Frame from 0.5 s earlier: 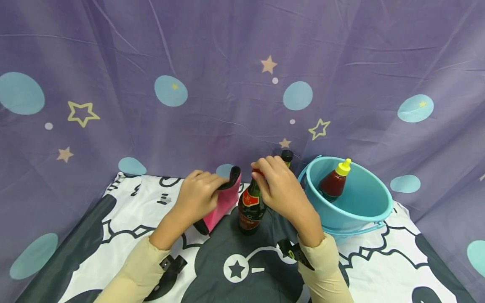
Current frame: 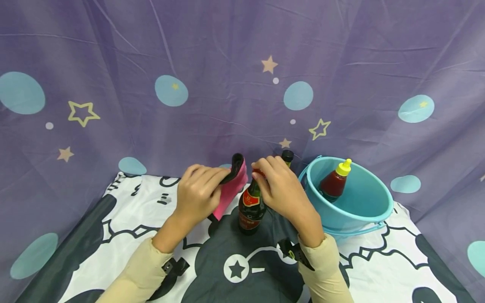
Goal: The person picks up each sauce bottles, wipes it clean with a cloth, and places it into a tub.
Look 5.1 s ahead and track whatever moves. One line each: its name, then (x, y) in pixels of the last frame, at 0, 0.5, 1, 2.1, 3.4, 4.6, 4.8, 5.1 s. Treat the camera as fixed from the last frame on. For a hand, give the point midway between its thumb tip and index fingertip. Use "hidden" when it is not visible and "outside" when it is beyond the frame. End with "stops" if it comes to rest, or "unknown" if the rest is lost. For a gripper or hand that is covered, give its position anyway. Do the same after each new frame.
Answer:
pink and black cloth: (230, 188) (243, 184) (244, 186) (242, 191) (236, 195) (232, 204) (227, 209) (225, 212)
left hand: (216, 174) (234, 188) (238, 189) (231, 193) (224, 199) (220, 205) stops

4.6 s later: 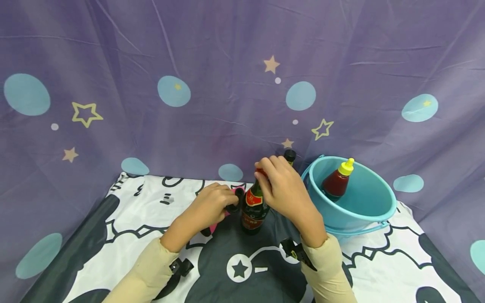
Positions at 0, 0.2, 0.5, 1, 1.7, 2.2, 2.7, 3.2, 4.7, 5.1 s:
pink and black cloth: (234, 205) (230, 209) (228, 212) (229, 212) (228, 189) (241, 192) (247, 191) (247, 192) (242, 194) (237, 199)
left hand: (223, 205) (223, 205) (223, 209) (220, 214) (216, 180) (235, 188) (242, 193) (239, 195) (233, 197) (228, 201)

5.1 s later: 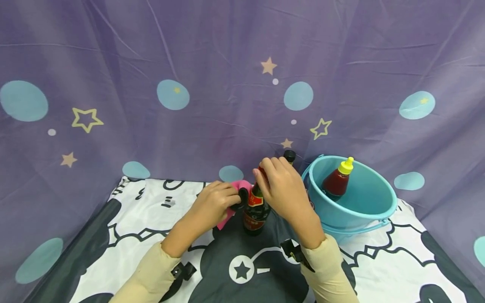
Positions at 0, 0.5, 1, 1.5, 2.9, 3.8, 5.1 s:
pink and black cloth: (237, 200) (231, 212) (230, 204) (232, 205) (235, 186) (244, 188) (230, 209)
left hand: (229, 202) (225, 208) (223, 220) (224, 221) (215, 176) (233, 188) (223, 203)

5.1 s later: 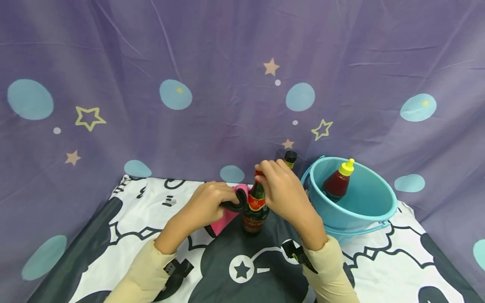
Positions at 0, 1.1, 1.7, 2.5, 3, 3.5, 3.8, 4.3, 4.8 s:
pink and black cloth: (231, 209) (226, 217) (227, 220) (230, 219) (228, 217) (226, 210) (230, 194) (234, 184) (241, 190)
left hand: (224, 202) (220, 213) (221, 214) (225, 223) (225, 212) (224, 194) (222, 177) (224, 171) (234, 179)

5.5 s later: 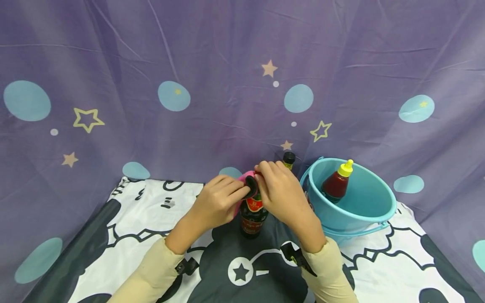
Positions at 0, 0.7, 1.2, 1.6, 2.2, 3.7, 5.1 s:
pink and black cloth: (247, 188) (242, 196) (231, 211) (229, 214) (228, 215) (228, 215) (235, 196)
left hand: (240, 192) (236, 200) (227, 202) (224, 205) (223, 206) (228, 201) (227, 185)

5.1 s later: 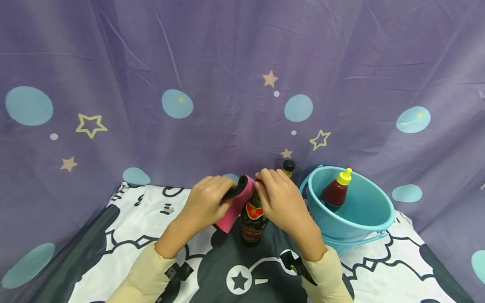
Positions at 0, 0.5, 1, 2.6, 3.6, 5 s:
left hand: (227, 191) (233, 194) (237, 198) (235, 198) (234, 199) (228, 205)

